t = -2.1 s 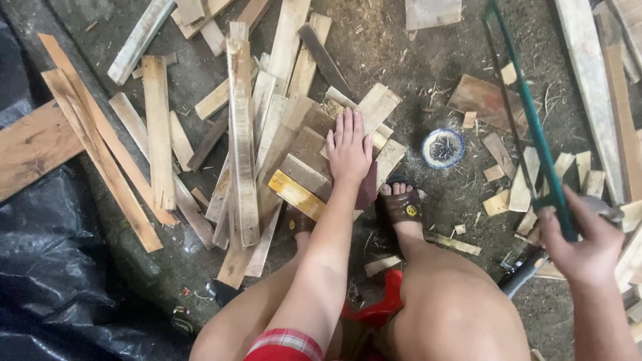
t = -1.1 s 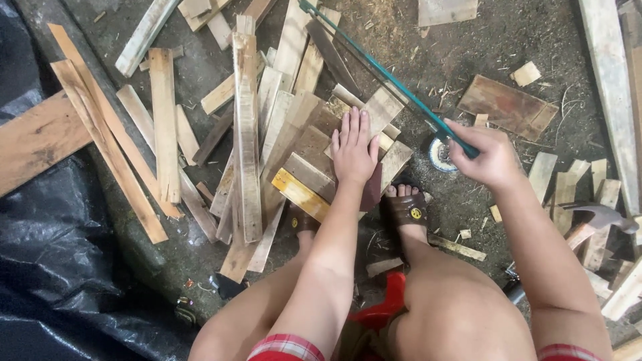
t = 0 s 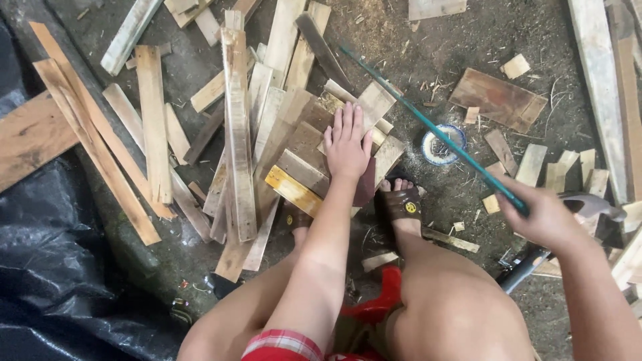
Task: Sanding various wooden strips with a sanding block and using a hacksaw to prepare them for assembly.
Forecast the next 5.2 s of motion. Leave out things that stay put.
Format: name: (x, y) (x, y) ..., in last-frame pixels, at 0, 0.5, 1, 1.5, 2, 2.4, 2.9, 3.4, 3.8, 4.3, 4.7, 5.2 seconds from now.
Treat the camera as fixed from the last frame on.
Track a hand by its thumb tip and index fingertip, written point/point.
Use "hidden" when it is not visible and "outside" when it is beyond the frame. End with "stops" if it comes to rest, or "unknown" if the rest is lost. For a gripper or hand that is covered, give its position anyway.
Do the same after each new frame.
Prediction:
teal hacksaw: (433, 130) (433, 129) (369, 90) (369, 60) (404, 97) (366, 74) (409, 115) (415, 115) (416, 113) (410, 110) (332, 50) (410, 117)
right hand: (506, 206)/(494, 179) (510, 204)/(500, 181) (433, 167)/(427, 138) (428, 120)/(421, 99) (477, 171)/(472, 150) (430, 143)/(423, 121) (478, 188)/(471, 161) (481, 191)/(473, 167) (483, 187)/(476, 164) (474, 181)/(469, 158) (396, 116)/(392, 96) (480, 191)/(473, 169)

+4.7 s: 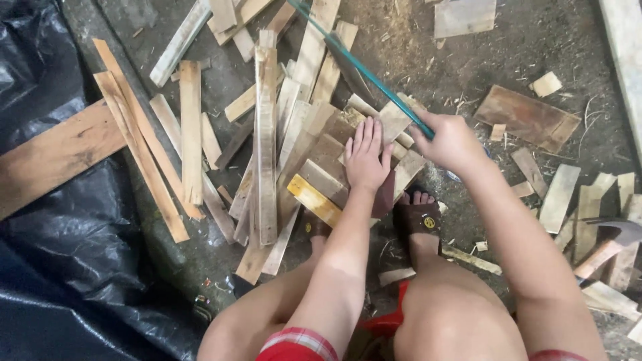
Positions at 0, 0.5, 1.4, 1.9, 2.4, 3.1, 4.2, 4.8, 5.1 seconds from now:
teal hacksaw: (359, 67) (431, 133) (411, 89) (444, 119) (447, 135) (402, 87) (411, 78) (435, 119) (402, 80)
short pale wooden plank: (390, 120) (388, 122) (398, 129) (400, 131) (398, 123) stops
right hand: (417, 131)/(414, 113) (500, 209)/(492, 187) (453, 159)/(452, 139) (482, 212)/(486, 203) (500, 220)/(501, 201) (440, 147)/(439, 129) (437, 139)/(438, 131) (487, 203)/(486, 183) (438, 135)/(437, 118)

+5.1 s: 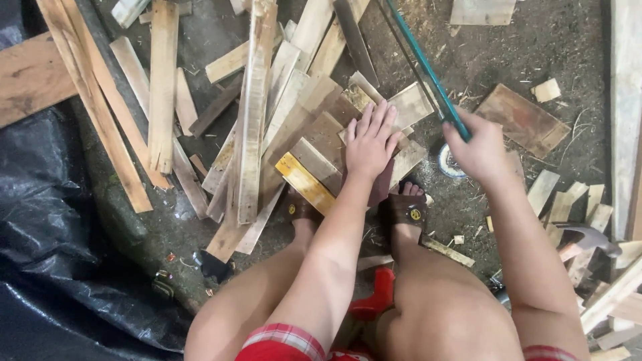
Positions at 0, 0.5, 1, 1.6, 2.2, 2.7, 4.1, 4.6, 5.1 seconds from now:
teal hacksaw: (421, 62) (456, 123) (420, 62) (446, 112) (447, 121) (412, 61) (478, 121) (463, 130) (452, 127)
right hand: (452, 128)/(451, 109) (501, 226)/(503, 210) (442, 131)/(444, 115) (476, 216)/(477, 208) (492, 218)/(492, 196) (451, 146)/(450, 126) (539, 202)/(538, 195) (515, 217)/(516, 205) (503, 213)/(502, 203)

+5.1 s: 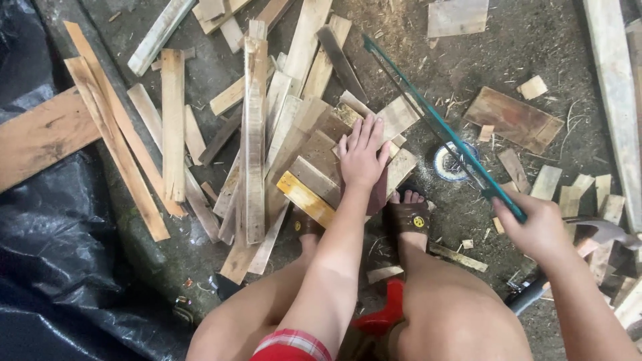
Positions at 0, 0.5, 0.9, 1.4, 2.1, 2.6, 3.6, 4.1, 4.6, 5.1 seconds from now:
teal hacksaw: (441, 128) (408, 75) (436, 128) (416, 109) (423, 105) (442, 133) (433, 126) (429, 110) (411, 102) (409, 105)
right hand: (501, 207)/(500, 197) (450, 151)/(449, 140) (485, 216)/(484, 197) (469, 191)/(467, 169) (471, 185)/(469, 167) (498, 218)/(497, 197) (507, 207)/(509, 189) (487, 181)/(486, 165) (465, 165)/(462, 150) (461, 166)/(456, 150)

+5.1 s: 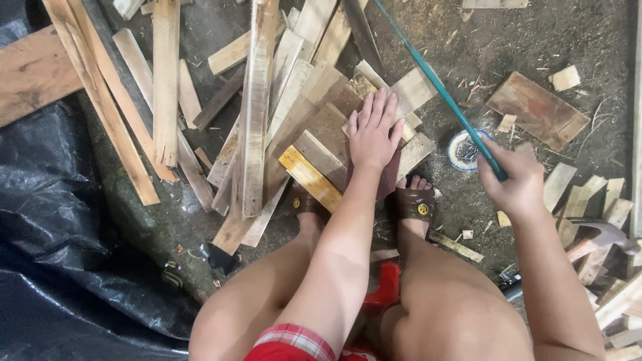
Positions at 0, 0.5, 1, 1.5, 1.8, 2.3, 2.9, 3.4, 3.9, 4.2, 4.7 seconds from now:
teal hacksaw: (436, 83) (462, 101) (429, 67) (448, 91) (457, 110) (419, 53) (460, 118) (423, 53) (464, 121) (460, 114) (427, 60)
right hand: (484, 157)/(481, 138) (514, 196)/(516, 178) (478, 145)/(477, 127) (501, 181)/(500, 159) (515, 203)/(512, 180) (465, 119)/(461, 101) (514, 214)/(512, 191) (463, 122)/(457, 102) (517, 216)/(517, 193) (509, 207)/(509, 192) (476, 136)/(473, 117)

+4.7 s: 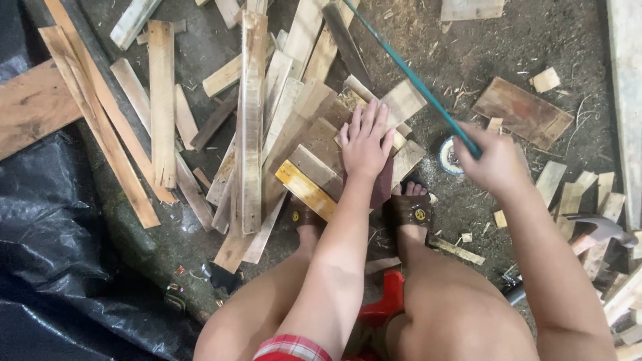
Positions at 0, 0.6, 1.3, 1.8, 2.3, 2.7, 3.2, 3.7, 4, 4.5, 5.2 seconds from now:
teal hacksaw: (409, 75) (453, 126) (417, 81) (442, 108) (439, 108) (421, 86) (453, 131) (441, 108) (430, 99) (398, 64) (427, 100)
right hand: (462, 144)/(458, 126) (504, 219)/(506, 200) (455, 159)/(456, 140) (495, 196)/(493, 176) (493, 200)/(493, 180) (468, 173)/(468, 158) (502, 226)/(505, 207) (507, 194)/(506, 177) (496, 185)/(491, 162) (446, 133)/(442, 115) (493, 180)/(487, 159)

